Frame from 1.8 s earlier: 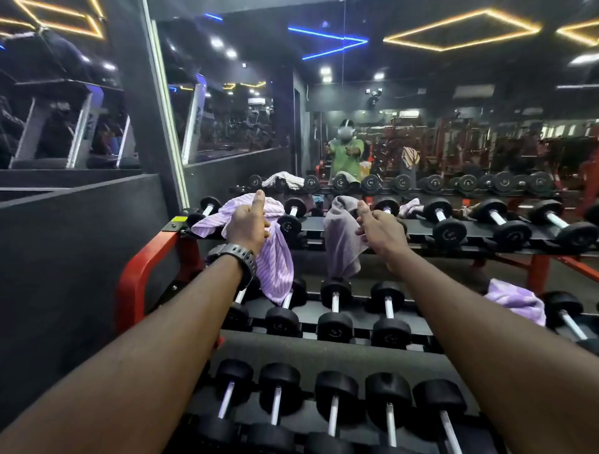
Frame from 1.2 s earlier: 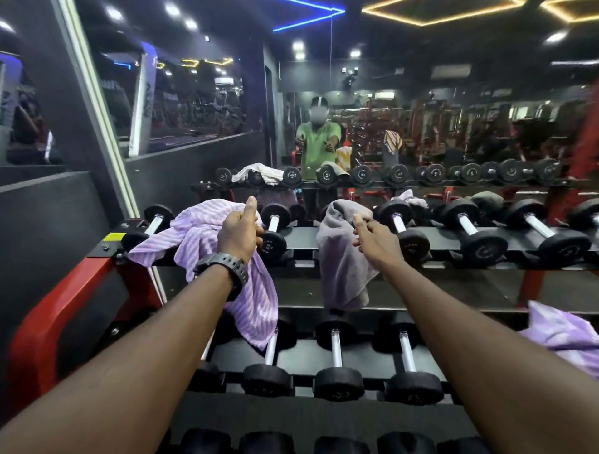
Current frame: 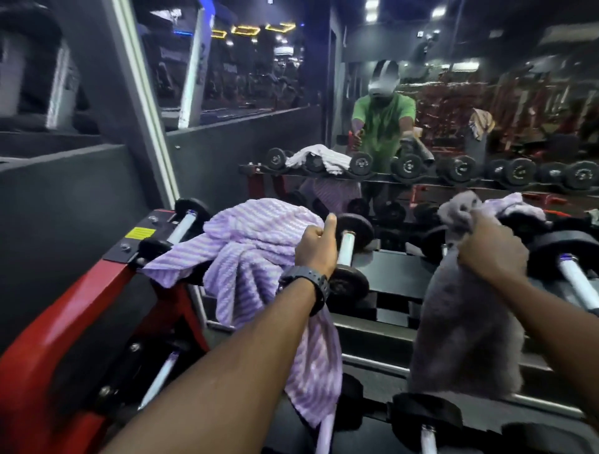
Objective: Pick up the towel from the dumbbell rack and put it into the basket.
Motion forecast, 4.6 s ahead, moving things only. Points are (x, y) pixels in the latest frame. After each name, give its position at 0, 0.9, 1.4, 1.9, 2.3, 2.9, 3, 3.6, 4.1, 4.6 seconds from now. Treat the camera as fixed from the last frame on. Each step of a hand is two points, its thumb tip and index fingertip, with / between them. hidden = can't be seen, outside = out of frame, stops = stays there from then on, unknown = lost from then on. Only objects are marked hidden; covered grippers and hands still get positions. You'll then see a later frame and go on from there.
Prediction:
purple towel with thin white stripes: (262, 262) (271, 274) (336, 240) hidden hidden hidden hidden hidden hidden hidden
plain gray towel: (466, 304) (341, 287) (491, 275) hidden hidden hidden hidden hidden hidden hidden
left hand: (330, 213)/(332, 241) (259, 246)/(257, 240) (351, 152)/(348, 151) unknown
right hand: (466, 237)/(467, 216) (337, 223)/(330, 201) (525, 179)/(517, 134) unknown

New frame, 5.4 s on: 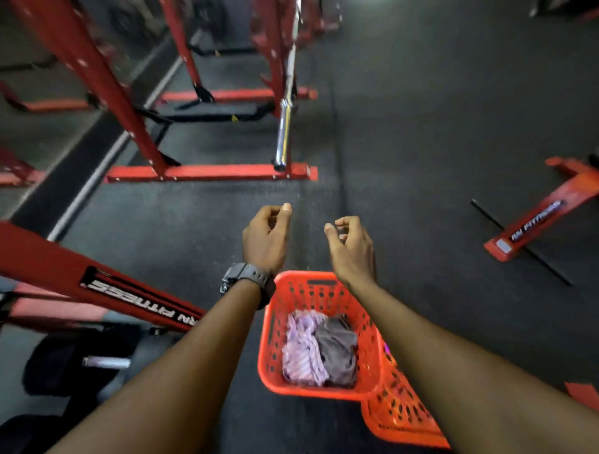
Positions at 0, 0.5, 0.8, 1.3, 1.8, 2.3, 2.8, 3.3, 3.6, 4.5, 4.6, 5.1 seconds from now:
right hand: (328, 226)/(335, 226) outside unknown

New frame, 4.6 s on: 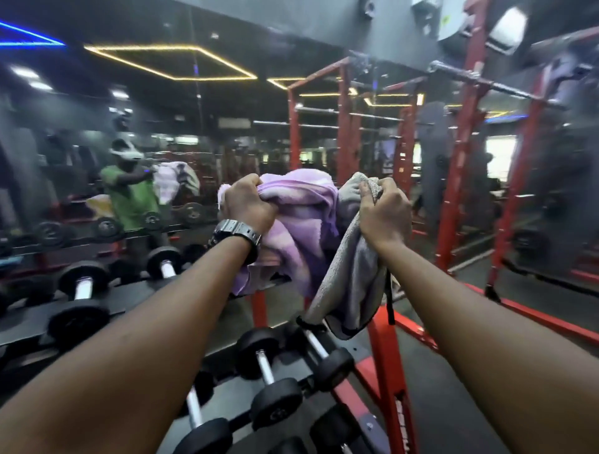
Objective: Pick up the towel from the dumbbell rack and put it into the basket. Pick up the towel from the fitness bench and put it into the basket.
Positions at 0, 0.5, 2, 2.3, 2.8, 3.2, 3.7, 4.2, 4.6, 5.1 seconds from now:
lilac towel with wide stripes: (290, 229) (555, 330) outside hidden hidden hidden hidden hidden hidden hidden
light gray towel with black trim: (354, 257) outside outside outside hidden hidden hidden hidden hidden hidden
left hand: (265, 199)/(265, 195) (533, 279)/(520, 280) outside unknown
right hand: (365, 182)/(374, 186) outside outside unknown

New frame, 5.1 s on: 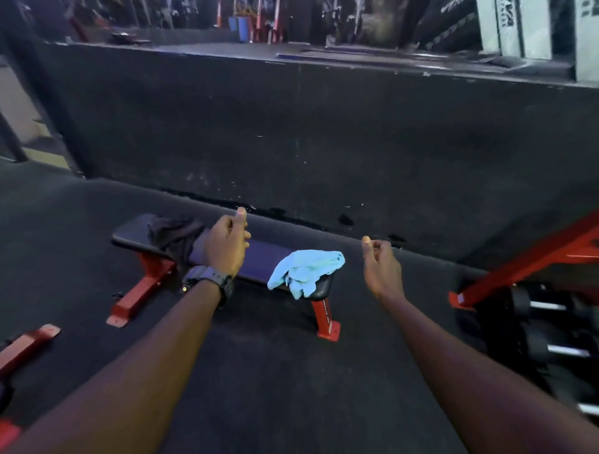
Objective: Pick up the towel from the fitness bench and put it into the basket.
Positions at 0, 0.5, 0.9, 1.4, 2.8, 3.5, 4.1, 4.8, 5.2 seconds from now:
light blue towel: (305, 270) (305, 270) (305, 270) (310, 268) (193, 144) (205, 211) (195, 197) (108, 111) outside
black towel: (175, 236) (175, 236) (175, 236) (175, 236) (175, 236) (175, 236) (161, 208) (49, 116) outside
left hand: (242, 205)/(249, 227) (284, 201)/(283, 214) (300, 234)/(297, 237) (309, 250)/(305, 252) (137, 128)/(143, 142) (185, 218)/(163, 218) (157, 204)/(148, 201) (36, 99)/(10, 83) outside
right hand: (365, 236)/(365, 246) (341, 224)/(341, 231) (320, 244)/(330, 250) (316, 251)/(321, 252) (191, 113)/(195, 115) (202, 196)/(205, 198) (190, 180)/(194, 183) (93, 72)/(95, 70) outside

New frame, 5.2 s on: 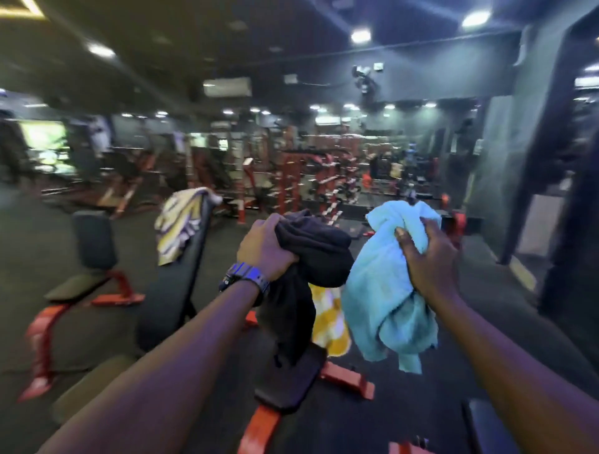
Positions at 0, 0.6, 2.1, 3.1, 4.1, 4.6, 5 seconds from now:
light blue towel: (388, 286) outside outside outside hidden hidden hidden
black towel: (304, 271) outside outside outside hidden hidden hidden
left hand: (285, 257)/(275, 231) outside outside outside outside outside (28, 221)/(41, 238)
right hand: (387, 229)/(396, 222) outside outside outside outside outside (80, 257)/(108, 274)

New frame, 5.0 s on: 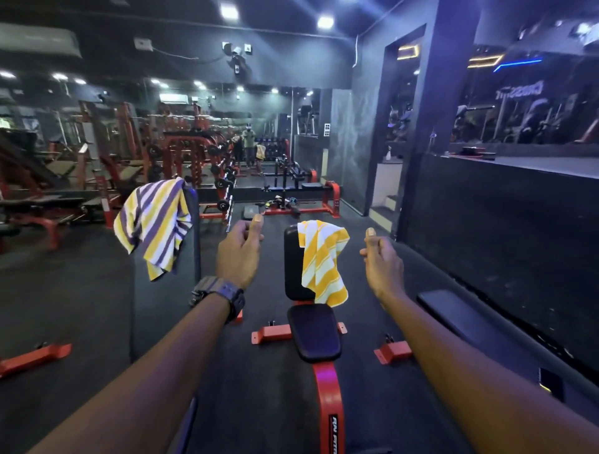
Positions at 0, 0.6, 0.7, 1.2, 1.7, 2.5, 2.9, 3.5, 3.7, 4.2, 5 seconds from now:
yellow and white striped towel: (323, 259) (323, 259) (323, 259) (323, 259) (321, 256) (313, 232) (298, 216) (236, 203) (227, 202) (222, 203) (215, 206)
purple, yellow and white striped towel: (154, 223) (154, 223) (154, 223) (154, 223) (154, 223) (154, 223) (154, 223) (154, 223) (158, 220) (159, 222) (127, 223)
left hand: (258, 214)/(264, 232) (305, 189)/(304, 201) (307, 185)/(306, 197) (312, 192)/(311, 199) (323, 228)/(317, 223) (309, 197)/(308, 196) (294, 179)/(295, 175) (184, 175)/(176, 181) (180, 180)/(162, 180) (172, 193)/(158, 189) (133, 179)/(127, 168)
right hand: (369, 228)/(362, 244) (355, 204)/(351, 215) (352, 202)/(349, 213) (339, 208)/(337, 216) (327, 224)/(330, 228) (312, 197)/(325, 193) (288, 188)/(302, 170) (225, 176)/(231, 157) (214, 178)/(219, 158) (205, 179)/(211, 159) (197, 169)/(203, 144)

